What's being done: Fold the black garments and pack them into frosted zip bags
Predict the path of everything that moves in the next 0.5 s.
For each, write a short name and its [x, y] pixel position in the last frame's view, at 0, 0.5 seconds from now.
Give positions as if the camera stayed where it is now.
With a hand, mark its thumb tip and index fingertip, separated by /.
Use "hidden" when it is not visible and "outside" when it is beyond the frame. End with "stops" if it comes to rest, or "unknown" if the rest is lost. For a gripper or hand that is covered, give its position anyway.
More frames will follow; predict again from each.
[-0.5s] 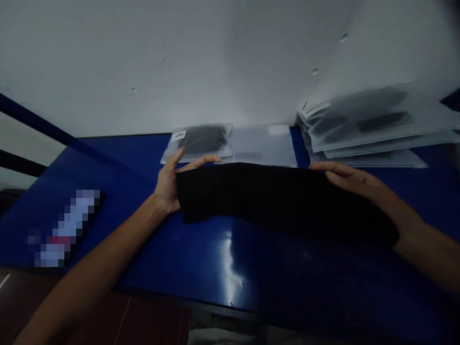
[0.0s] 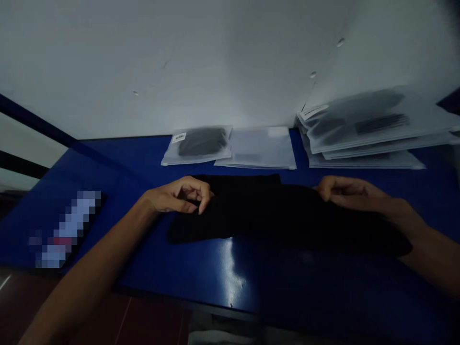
black garment: [277, 213] [270, 196]
left hand: [200, 216]/[195, 211] [203, 176]/[210, 174]
right hand: [322, 196]/[323, 197] [308, 179]/[302, 169]

